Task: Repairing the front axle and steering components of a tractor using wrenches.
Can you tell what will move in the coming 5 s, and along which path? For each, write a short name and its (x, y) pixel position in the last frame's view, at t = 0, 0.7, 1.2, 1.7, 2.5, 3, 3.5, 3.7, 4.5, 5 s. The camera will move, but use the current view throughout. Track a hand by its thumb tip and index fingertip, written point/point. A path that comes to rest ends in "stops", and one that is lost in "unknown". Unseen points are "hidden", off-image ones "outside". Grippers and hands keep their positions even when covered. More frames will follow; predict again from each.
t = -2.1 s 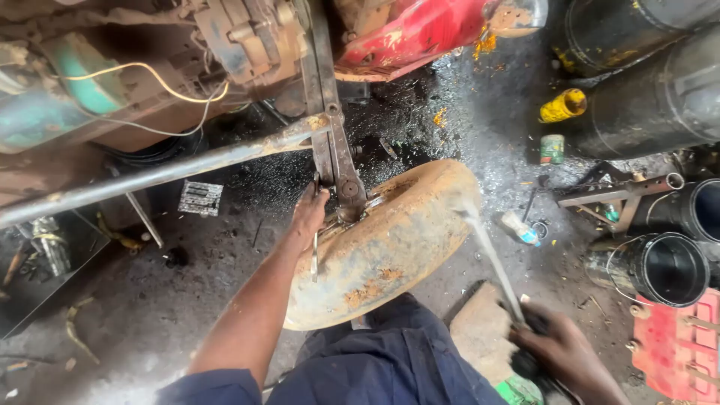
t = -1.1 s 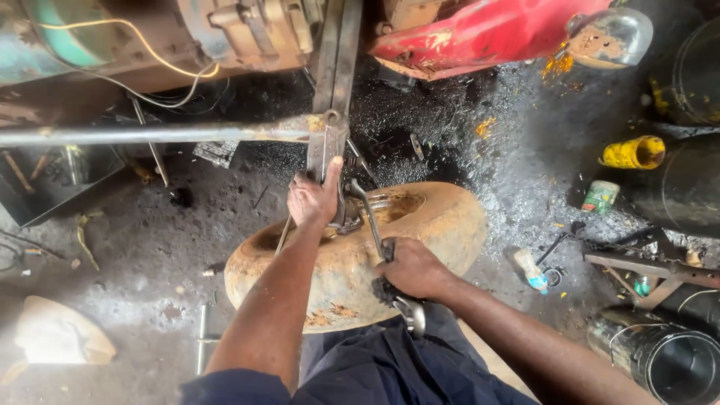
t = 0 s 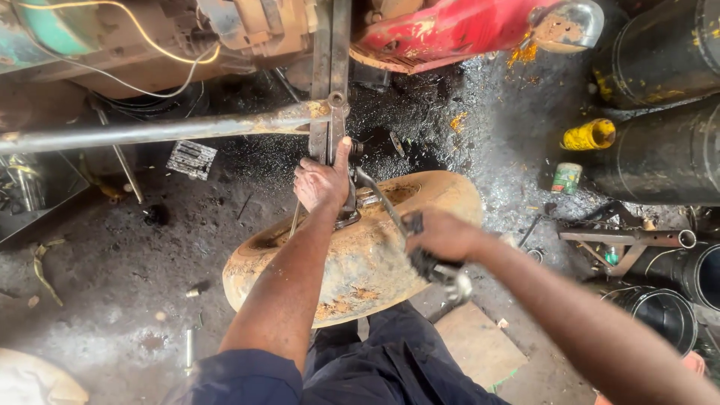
large double-ended ring wrench: (405, 231) (407, 207) (436, 237) (549, 193) (443, 188) (408, 207) (400, 96) (403, 96) (378, 182) (364, 193)
black greasy rag: (421, 256) (420, 217) (456, 269) (522, 245) (421, 211) (389, 224) (391, 132) (385, 136) (383, 186) (365, 194)
right hand: (404, 247)/(406, 237) (401, 204)/(397, 206) (446, 253)/(429, 231) (513, 207)/(505, 203) (418, 180)/(410, 179) (391, 192)/(386, 183) (388, 108)/(383, 111) (389, 109)/(389, 108) (373, 163)/(369, 171) (356, 166)/(361, 181)

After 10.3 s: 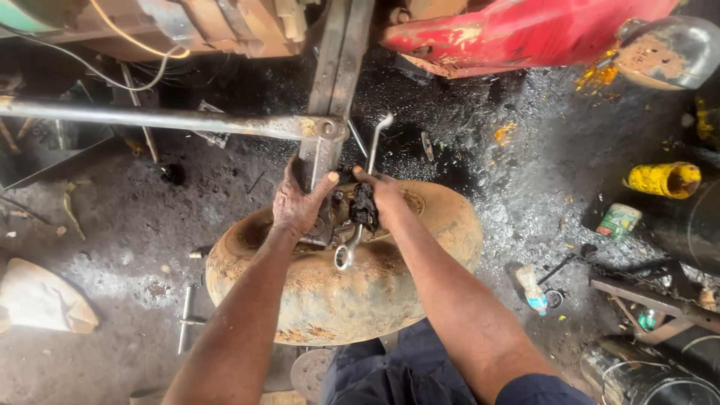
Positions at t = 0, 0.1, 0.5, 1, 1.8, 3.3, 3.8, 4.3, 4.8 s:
large double-ended ring wrench: (366, 191) (366, 190) (372, 189) (454, 205) (410, 203) (372, 263) (416, 126) (466, 166) (415, 196)
black greasy rag: (362, 206) (362, 205) (370, 206) (419, 236) (374, 235) (348, 275) (403, 173) (472, 192) (418, 208)
left hand: (335, 180)/(296, 154) (337, 180)/(295, 156) (335, 178)/(295, 157) (338, 168)/(285, 161) (340, 171)/(291, 169) (337, 173)/(289, 172) (338, 176)/(294, 175) (335, 177)/(294, 176) (336, 177)/(301, 180)
right hand: (356, 173)/(356, 177) (360, 171)/(358, 179) (362, 169)/(359, 181) (423, 201)/(422, 200) (377, 193)/(376, 201) (359, 240)/(358, 240) (392, 137)/(390, 144) (460, 133)/(458, 159) (402, 180)/(407, 175)

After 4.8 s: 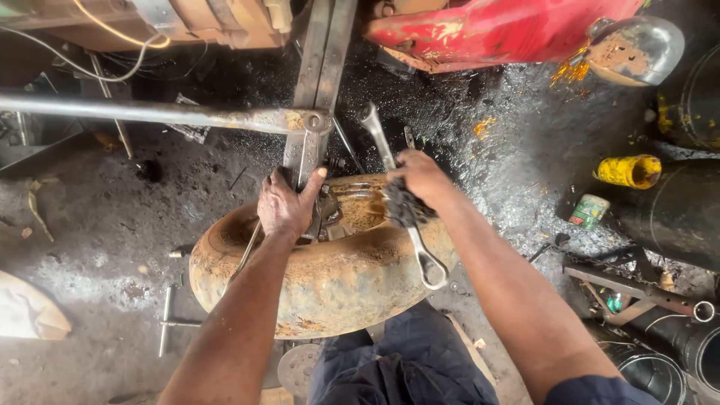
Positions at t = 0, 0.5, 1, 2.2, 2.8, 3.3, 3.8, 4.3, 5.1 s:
large double-ended ring wrench: (402, 194) (363, 192) (375, 171) (429, 182) (401, 200) (408, 94) (403, 81) (399, 96) (414, 177)
black greasy rag: (405, 205) (363, 219) (384, 170) (397, 213) (372, 223) (392, 149) (396, 130) (400, 135) (386, 226)
left hand: (322, 175)/(286, 180) (326, 176)/(285, 180) (327, 177)/(282, 177) (324, 173)/(287, 178) (334, 175)/(273, 147) (326, 175)/(287, 147) (328, 175)/(284, 144) (330, 173)/(291, 144) (321, 173)/(305, 150)
right hand: (389, 178)/(394, 172) (360, 188)/(371, 154) (371, 122)/(364, 146) (402, 169)/(396, 176) (374, 180)/(370, 183) (383, 109)/(384, 113) (382, 97)/(383, 111) (388, 98)/(393, 102) (393, 179)/(384, 186)

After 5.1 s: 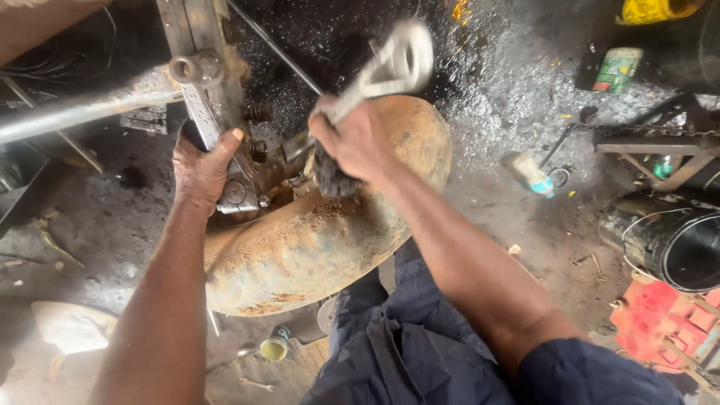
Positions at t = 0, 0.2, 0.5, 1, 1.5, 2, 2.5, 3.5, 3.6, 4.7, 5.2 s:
large double-ended ring wrench: (343, 104) (339, 144) (313, 212) (298, 92) (416, 98) (363, 175) (383, 161) (379, 159) (378, 160) (369, 160) (364, 160)
black greasy rag: (331, 172) (312, 187) (300, 228) (297, 167) (385, 155) (340, 207) (356, 191) (361, 186) (359, 188) (347, 193) (339, 192)
slim steel wrench: hidden hidden hidden hidden hidden hidden (202, 201) (141, 168) (140, 168) (201, 182) (192, 156)
left hand: (239, 135)/(217, 113) (240, 134)/(220, 114) (242, 135)/(226, 118) (249, 135)/(214, 117) (248, 135)/(216, 120) (211, 141)/(220, 153) (188, 224)/(213, 237) (129, 195)/(133, 183) (131, 197)/(120, 169) (210, 217)/(198, 196) (192, 176)/(213, 170)
right hand: (317, 115)/(314, 126) (311, 135)/(306, 143) (295, 175)/(295, 183) (279, 109)/(285, 121) (371, 98)/(366, 104) (336, 168)/(332, 164) (348, 152)/(349, 148) (352, 152)/(354, 149) (351, 152)/(354, 150) (337, 154)/(340, 153) (332, 153)/(335, 151)

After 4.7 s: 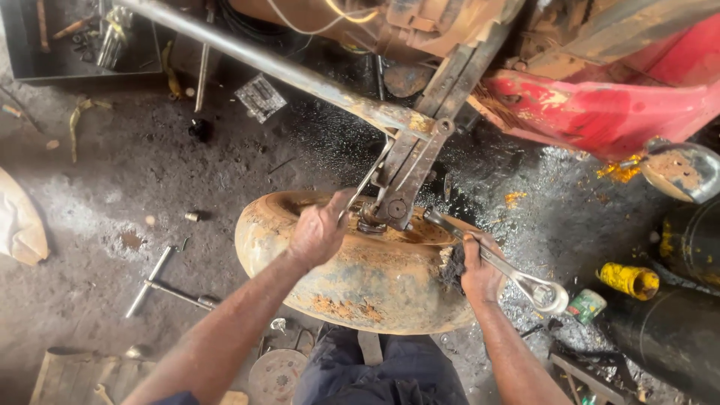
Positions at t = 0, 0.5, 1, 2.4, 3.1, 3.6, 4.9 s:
large double-ended ring wrench: (489, 256) (485, 255) (483, 268) hidden (568, 302) (450, 266) (464, 239)
slim steel wrench: (362, 186) (375, 168) hidden (363, 211) (335, 199) hidden (350, 194)
left hand: (343, 211)/(349, 192) (374, 179)/(367, 184) (435, 172)/(378, 147) (427, 192)/(380, 158) (411, 166)/(361, 143) (409, 173)/(378, 145) (414, 175)/(375, 144)

